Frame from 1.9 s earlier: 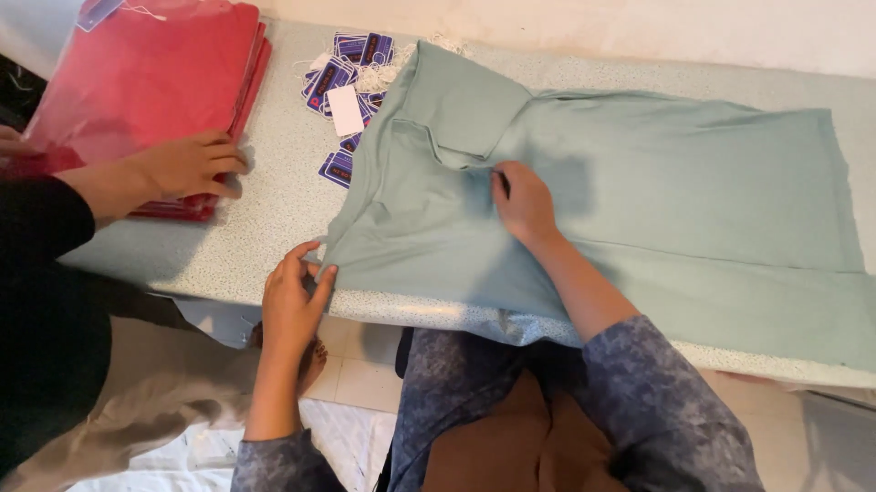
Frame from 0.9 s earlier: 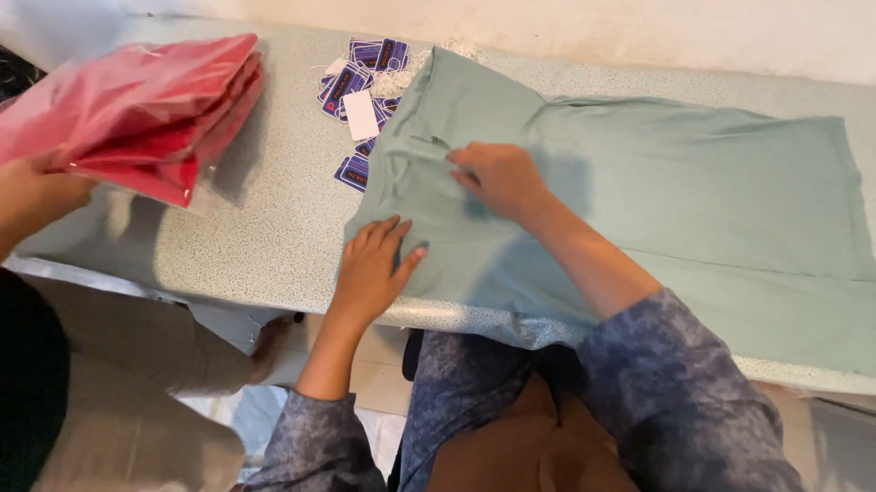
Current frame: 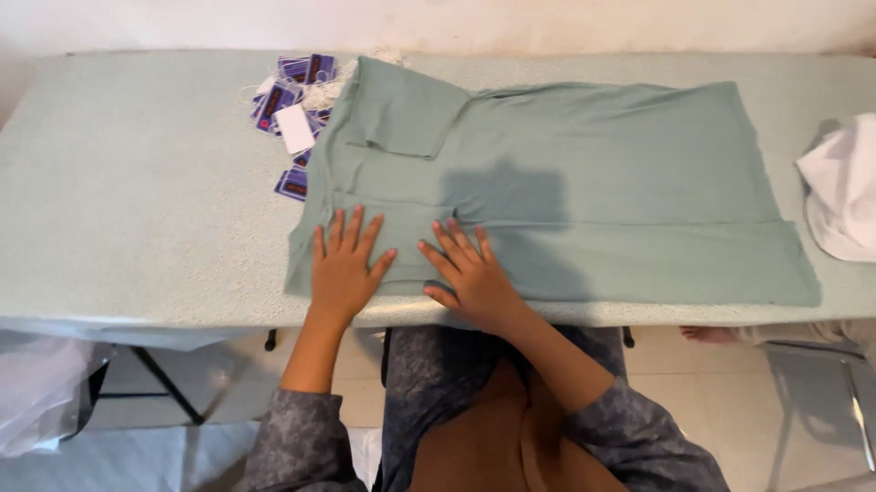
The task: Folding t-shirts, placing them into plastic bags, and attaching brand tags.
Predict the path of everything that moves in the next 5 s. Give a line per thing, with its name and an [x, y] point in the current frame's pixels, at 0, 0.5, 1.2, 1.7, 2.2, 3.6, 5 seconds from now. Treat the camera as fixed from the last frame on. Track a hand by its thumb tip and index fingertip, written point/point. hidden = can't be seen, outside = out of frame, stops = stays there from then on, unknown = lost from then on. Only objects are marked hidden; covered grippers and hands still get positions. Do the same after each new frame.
green t-shirt: [541, 194] [507, 204] [523, 205] [524, 204] [513, 222] stops
left hand: [393, 252]/[378, 216] [325, 275]/[305, 248] [340, 287]/[297, 259] [352, 158]/[340, 150] [367, 82]/[365, 52] [529, 130]/[499, 89] [529, 126]/[517, 96]
right hand: [427, 289]/[423, 244] [746, 317]/[758, 293] [712, 256]/[729, 215] [709, 165]/[716, 131] [698, 103]/[711, 78] [631, 110]/[641, 90] [662, 98]/[665, 92]

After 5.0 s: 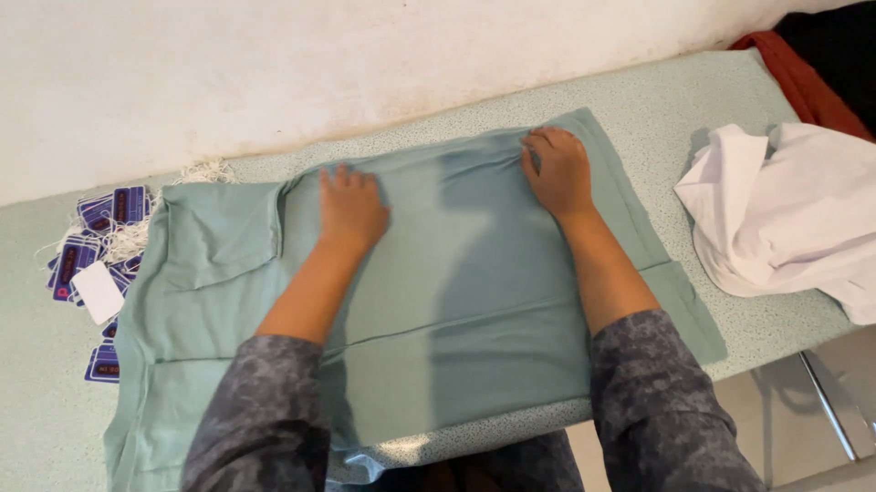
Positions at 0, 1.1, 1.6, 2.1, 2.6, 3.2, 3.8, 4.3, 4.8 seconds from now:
green t-shirt: [418, 301] [423, 302] [424, 299] [427, 300] [432, 297] [430, 300] [430, 295] [440, 289] [422, 297]
left hand: [395, 206]/[375, 175] [458, 187]/[416, 152] [462, 190]/[417, 151] [482, 197]/[466, 155] [491, 206]/[482, 169] [489, 204]/[477, 164] [423, 136]/[419, 122] [205, 228]/[171, 230] [103, 186]/[114, 215]
right hand: [522, 151]/[524, 144] [505, 168]/[510, 146] [494, 172]/[493, 152] [500, 172]/[498, 160] [500, 180]/[492, 155] [541, 149]/[554, 126] [518, 164]/[542, 136] [537, 146]/[550, 118] [568, 144]/[581, 128]

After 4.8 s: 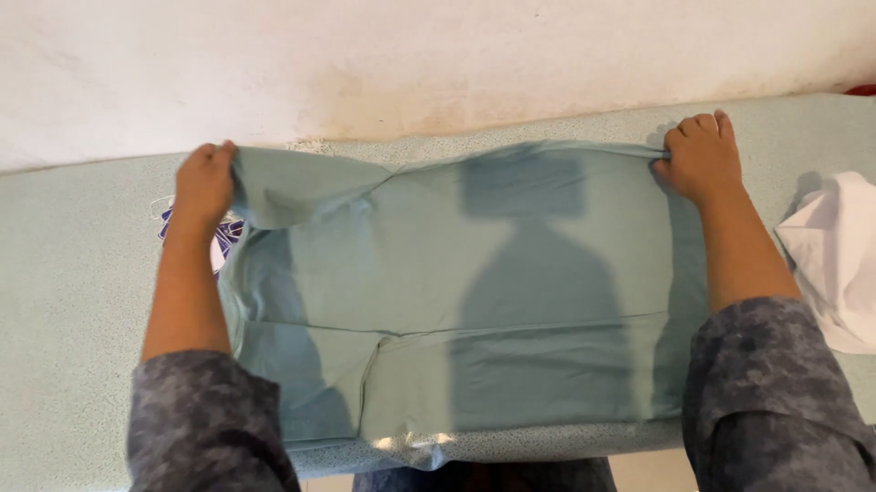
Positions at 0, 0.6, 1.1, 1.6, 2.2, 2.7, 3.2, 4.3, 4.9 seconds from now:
green t-shirt: [486, 294] [484, 321] [482, 330] [488, 325] [470, 333] [495, 311] [489, 319] [472, 361] [600, 371]
left hand: [228, 144]/[230, 173] [235, 306]/[228, 289] [264, 387]/[277, 359] [250, 389]/[258, 344] [263, 392]/[271, 389] [263, 274]/[256, 278] [322, 320]/[305, 272] [261, 464]/[217, 429] [497, 308]/[461, 245]
right hand: [660, 163]/[675, 148] [727, 237]/[699, 222] [675, 293]/[666, 253] [308, 403]/[300, 358] [366, 351]/[360, 337] [362, 250]/[362, 224] [359, 338]/[345, 302] [285, 464]/[250, 426] [681, 386]/[644, 344]

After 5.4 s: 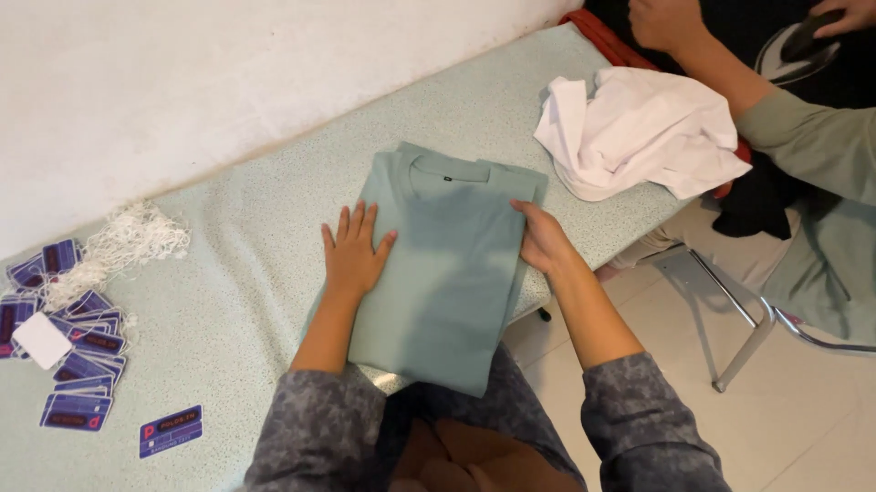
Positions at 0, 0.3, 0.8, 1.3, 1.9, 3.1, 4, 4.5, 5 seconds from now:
green t-shirt: [438, 267] [405, 310] [400, 305] [399, 292] [388, 268] [388, 260] [369, 268] [374, 289] [374, 283]
left hand: [396, 233]/[374, 210] [358, 318]/[321, 299] [288, 259]/[274, 260] [285, 225]/[258, 216] [328, 235]/[307, 213] [282, 199]/[255, 199] [331, 390]/[292, 365] [348, 436]/[341, 418] [342, 452]/[333, 433]
right hand: [511, 199]/[503, 200] [429, 206]/[432, 196] [412, 209]/[418, 195] [427, 182]/[436, 163] [375, 220]/[375, 189] [417, 149]/[428, 120] [489, 295]/[486, 278] [489, 318]/[491, 280] [319, 317]/[319, 271]

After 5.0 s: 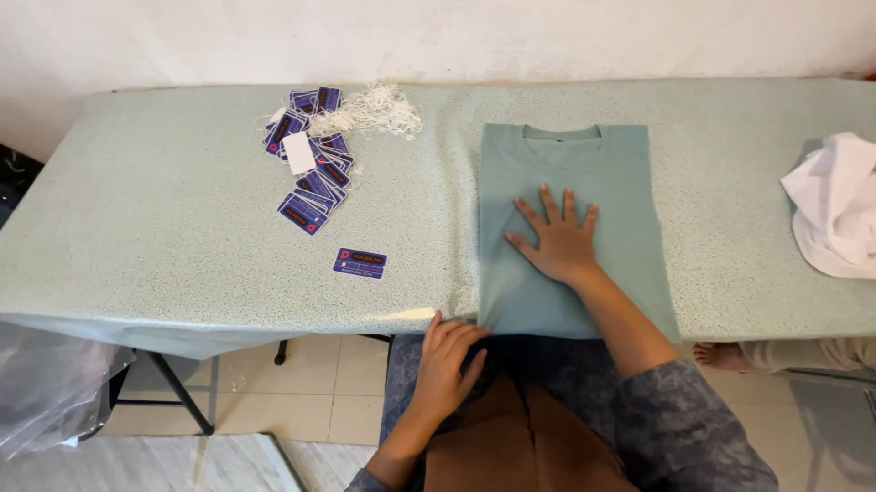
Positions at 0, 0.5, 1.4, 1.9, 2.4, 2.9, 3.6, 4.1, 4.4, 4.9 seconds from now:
green t-shirt: [572, 230] [568, 206] [555, 228] stops
purple and white brand tag with string: [298, 153] [298, 153] [298, 153] [300, 150] [417, 76] [621, 176] [663, 202] [661, 208] [573, 265] [569, 264]
purple brand tag: [360, 262] [360, 262] [308, 227] [314, 227] [317, 228] [302, 233] stops
tangled bunch of purple brand tags: [333, 161] [333, 161] [333, 161] [333, 161] [333, 161] [381, 185] [366, 179] [376, 182] stops
left hand: [484, 349]/[487, 330] [402, 333]/[404, 321] [329, 233]/[296, 212] [333, 231]/[300, 216] [336, 234]/[295, 212] [454, 225]/[455, 203] [449, 188]/[443, 184] [348, 167]/[336, 161] [428, 165]/[425, 145] [519, 229]/[515, 209]
right hand: [507, 235]/[518, 199] [506, 210]/[516, 177] [393, 211]/[390, 201] [300, 171]/[309, 155] [434, 78]/[427, 80] [637, 184]/[627, 181] [686, 219]/[674, 224] [671, 222]/[665, 211] [621, 227]/[589, 236] [558, 253]/[563, 241]

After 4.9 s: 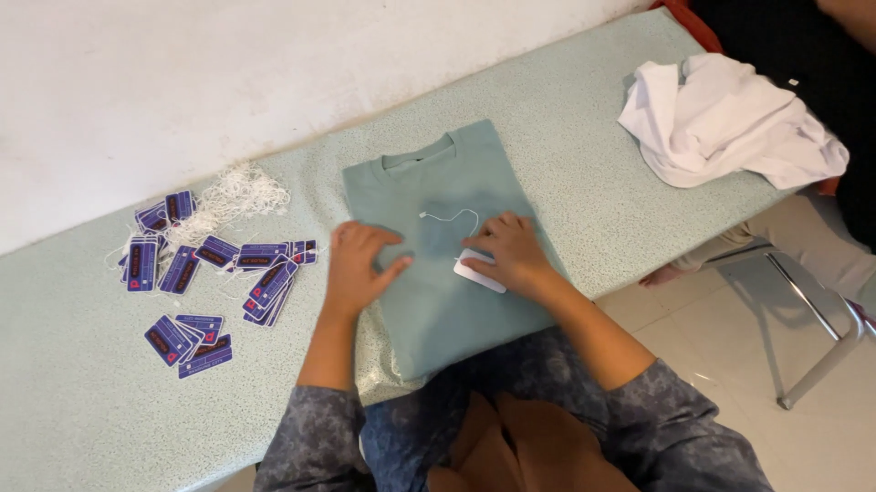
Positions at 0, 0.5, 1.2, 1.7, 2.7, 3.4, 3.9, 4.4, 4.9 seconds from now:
purple and white brand tag with string: [480, 271] [491, 255] [498, 256] [495, 258] [495, 254] [461, 235] stops
left hand: [416, 264]/[405, 246] [510, 332]/[501, 272] [432, 239]/[441, 223] [398, 220]/[400, 207] [447, 238]/[444, 228] [415, 206]/[420, 204] [416, 213]/[420, 198] [418, 211]/[422, 197] [409, 205]/[422, 205]
right hand: [467, 265]/[467, 250] [436, 232]/[440, 237] [429, 192]/[427, 197] [423, 230]/[431, 224] [426, 191]/[423, 189] [421, 205]/[422, 207] stops

